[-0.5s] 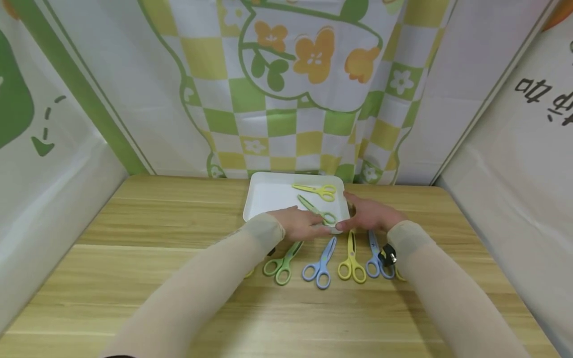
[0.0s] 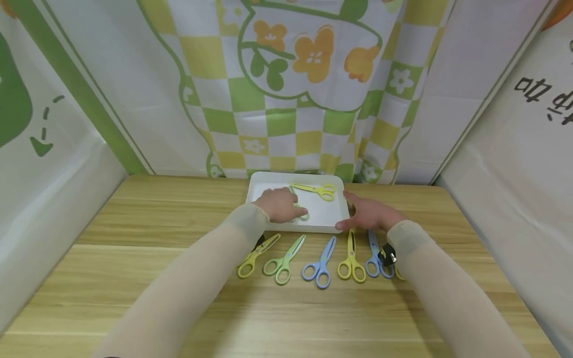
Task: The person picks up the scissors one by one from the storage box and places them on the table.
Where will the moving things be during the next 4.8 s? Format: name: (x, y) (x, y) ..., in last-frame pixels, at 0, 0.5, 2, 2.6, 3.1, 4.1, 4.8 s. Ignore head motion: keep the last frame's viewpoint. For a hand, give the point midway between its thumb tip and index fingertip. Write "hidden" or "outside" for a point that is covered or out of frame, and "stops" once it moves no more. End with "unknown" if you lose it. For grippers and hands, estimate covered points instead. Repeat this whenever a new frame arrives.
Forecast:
green craft scissors: (295, 205) (295, 205) (271, 190) (228, 194) (228, 214) (236, 228) (238, 222)
left hand: (291, 206) (271, 200) (246, 199) (205, 201) (205, 219) (214, 231) (268, 187)

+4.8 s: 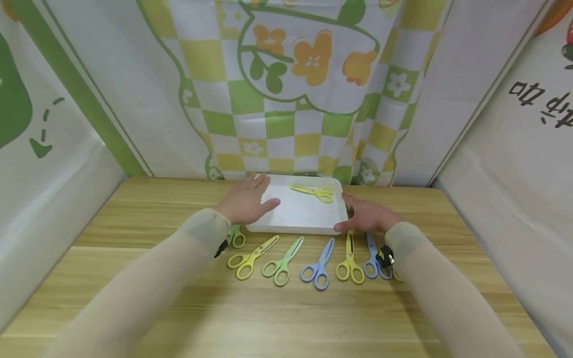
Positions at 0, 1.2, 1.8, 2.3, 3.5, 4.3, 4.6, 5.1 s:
yellow craft scissors: (314, 192) (314, 192) (314, 195) (301, 208) (290, 209) (234, 198) (211, 211) (206, 225)
left hand: (266, 189) (313, 202) (312, 201) (294, 209) (270, 207) (209, 206) (189, 218) (183, 230)

